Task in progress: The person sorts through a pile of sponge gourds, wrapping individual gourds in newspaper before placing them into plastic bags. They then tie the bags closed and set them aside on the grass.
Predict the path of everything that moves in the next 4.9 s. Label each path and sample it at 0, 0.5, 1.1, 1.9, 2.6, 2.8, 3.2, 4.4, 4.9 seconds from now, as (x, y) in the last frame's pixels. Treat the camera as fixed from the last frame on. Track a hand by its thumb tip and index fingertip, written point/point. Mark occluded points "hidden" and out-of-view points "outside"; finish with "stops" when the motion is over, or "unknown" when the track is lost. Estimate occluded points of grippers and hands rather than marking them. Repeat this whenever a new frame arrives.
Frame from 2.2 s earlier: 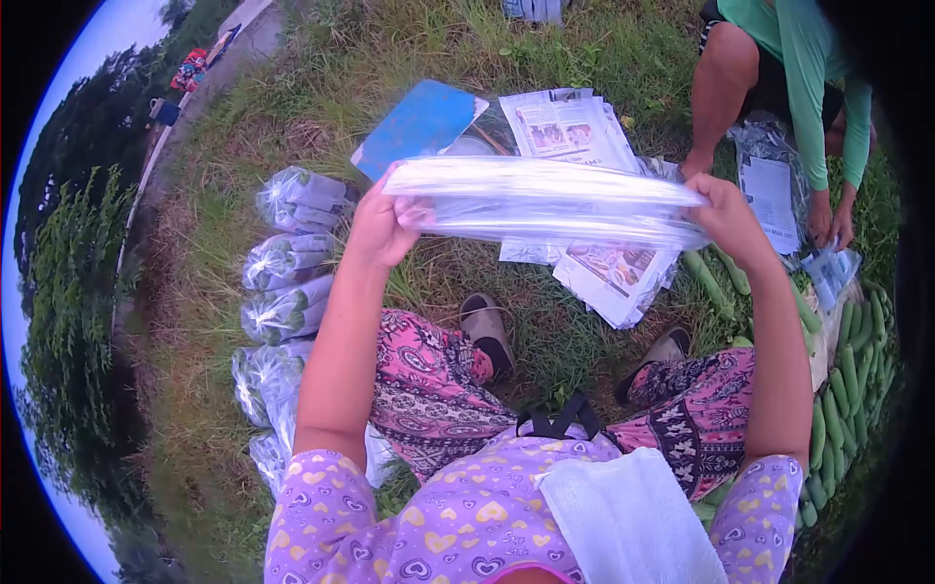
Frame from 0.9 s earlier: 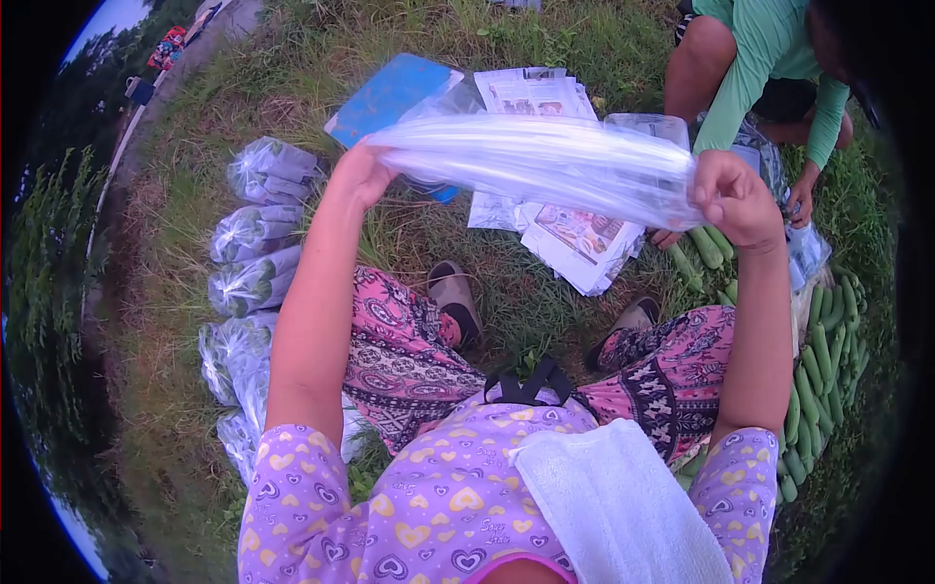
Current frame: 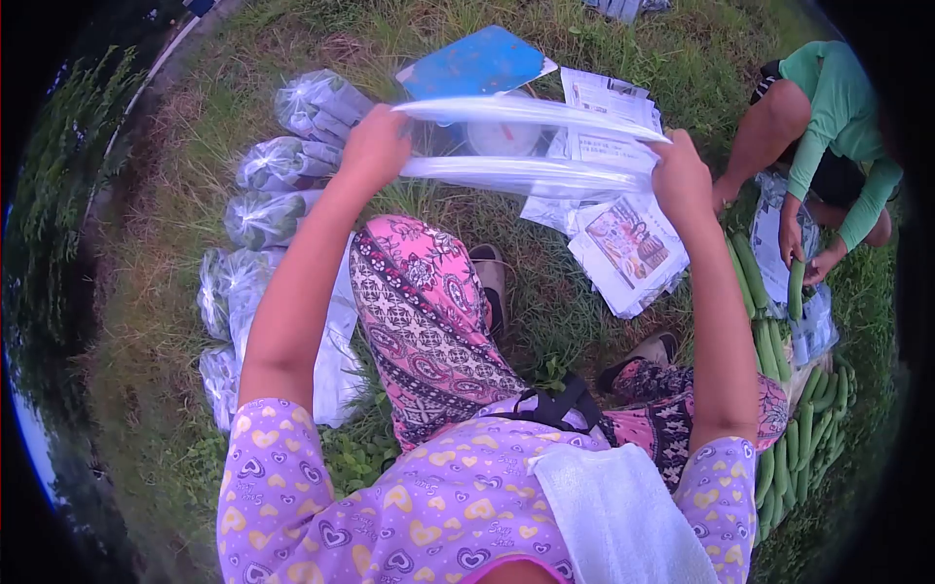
clear plastic bag: (526, 146) (489, 180) (478, 210) (524, 94) (513, 174) (497, 175) (478, 171) (516, 212) (516, 212)
left hand: (399, 136)/(408, 105) (382, 198)/(386, 170) (421, 250)/(412, 222) (388, 121)/(402, 107) (407, 171)/(428, 158) (398, 184)/(412, 172) (397, 196)/(403, 184) (385, 204)/(392, 205) (398, 197)/(405, 200)
right hand: (671, 163)/(654, 144) (589, 181)/(580, 175) (556, 207)/(556, 197) (665, 116)/(657, 107) (618, 199)/(610, 187) (604, 188)/(596, 175) (575, 169)/(563, 162) (711, 198)/(705, 188) (787, 488)/(792, 482)

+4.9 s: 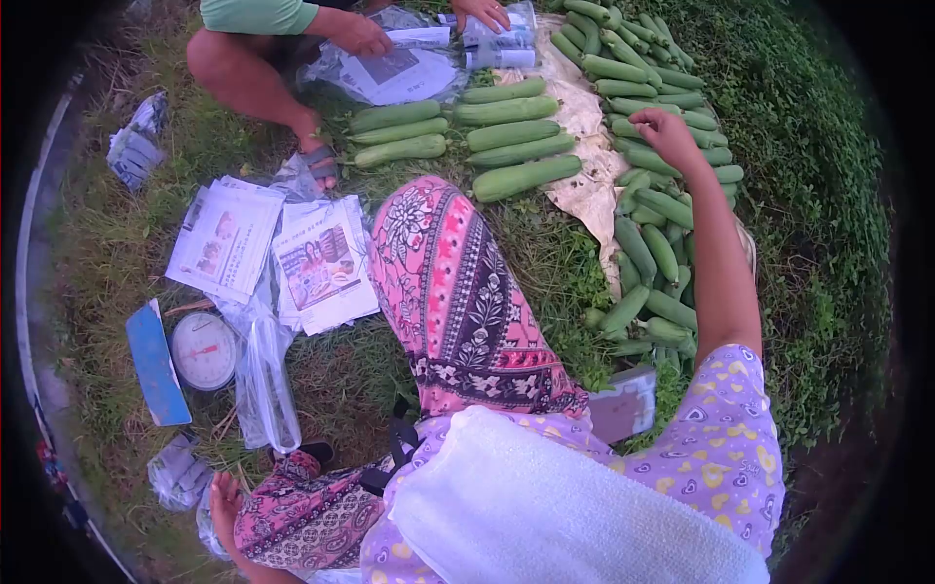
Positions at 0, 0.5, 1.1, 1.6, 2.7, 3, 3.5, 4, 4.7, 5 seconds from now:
small plastic stool: (622, 406) (622, 406) (622, 406) (622, 406) (641, 370) (647, 380) hidden hidden hidden hidden
left hand: (214, 488)/(224, 477) (255, 514)/(279, 510) (220, 444)/(244, 452) (234, 400)/(252, 411) (313, 335)/(327, 353) (272, 370)/(292, 379) (262, 424)/(286, 432) (265, 390)/(284, 400) (309, 377)/(318, 381) (275, 380)/(257, 388)
right hand: (636, 128)/(631, 119) (700, 218)/(699, 213) (614, 291)/(609, 286) (614, 370)/(616, 367) (605, 361)/(610, 363) (606, 361)/(607, 362) (623, 350)/(622, 347) (700, 275)/(691, 270) (711, 147)/(701, 148) (701, 151)/(691, 153)

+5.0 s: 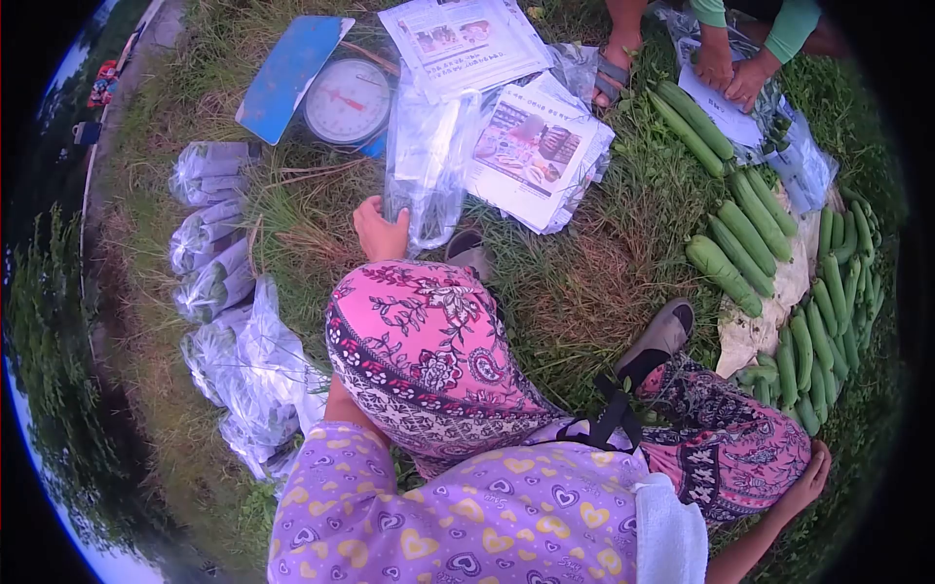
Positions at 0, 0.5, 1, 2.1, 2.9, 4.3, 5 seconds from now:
clear plastic bag: (430, 172) (425, 163) (405, 155) (363, 134) (380, 145) (328, 135) (504, 177)
stack of newspaper sheets with colour photo: (536, 150) (536, 150) (536, 150) (528, 151) (522, 144) (455, 119) (439, 114)
left hand: (404, 210)/(379, 200) (465, 186)/(437, 165) (407, 175)/(396, 171) (348, 158)/(348, 152) (363, 169)/(363, 160) (317, 164)/(314, 156) (453, 193)/(463, 173)
right hand: (822, 453)/(818, 442) (817, 465)/(810, 455) (816, 393)/(817, 381) (556, 179)/(569, 189) (534, 165)/(543, 166) (448, 75)/(446, 68) (554, 153)/(534, 130)

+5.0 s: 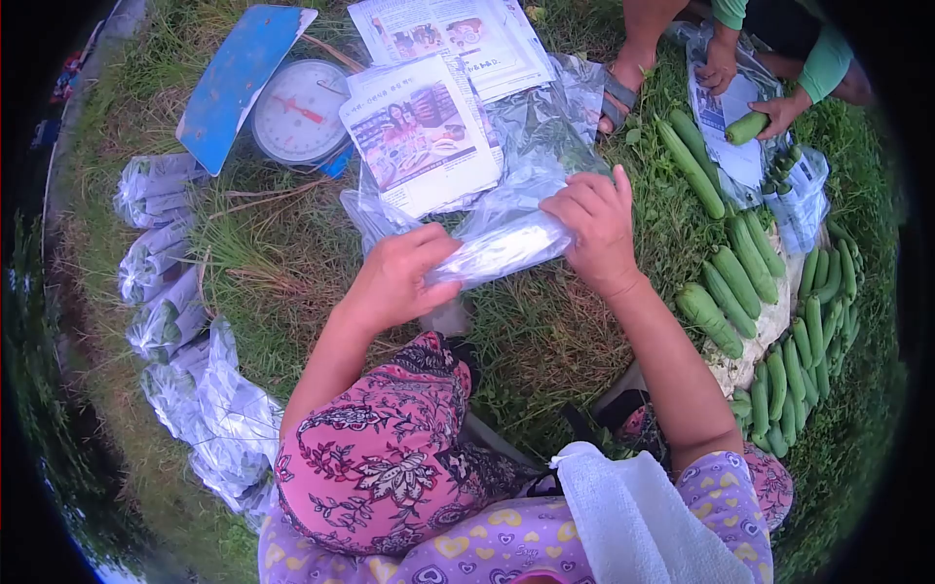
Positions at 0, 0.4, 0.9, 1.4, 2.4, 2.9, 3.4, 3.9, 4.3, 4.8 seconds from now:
clear plastic bag: (497, 234) (587, 220) (623, 231) (590, 267) stops
green sponge gourd: hidden hidden hidden (777, 445) (777, 445) (777, 445) (774, 436) (867, 344) (422, 142) (418, 174)
left hand: (441, 274)/(454, 249) (461, 236)/(479, 215) (523, 237)/(524, 187) (475, 251)/(487, 192) (683, 364)/(698, 306) (626, 348)/(634, 290) (532, 259)/(530, 207) (399, 236)/(402, 206) (403, 223)/(401, 195) (385, 219)/(390, 213)
right hand: (569, 222)/(550, 194) (696, 266)/(699, 255) (728, 310)/(731, 297) (773, 406)/(786, 374) (753, 473)/(752, 466) (778, 428)/(763, 440) (780, 442)/(775, 435) (825, 368)/(844, 339) (478, 152)/(455, 116) (473, 170)/(462, 164)

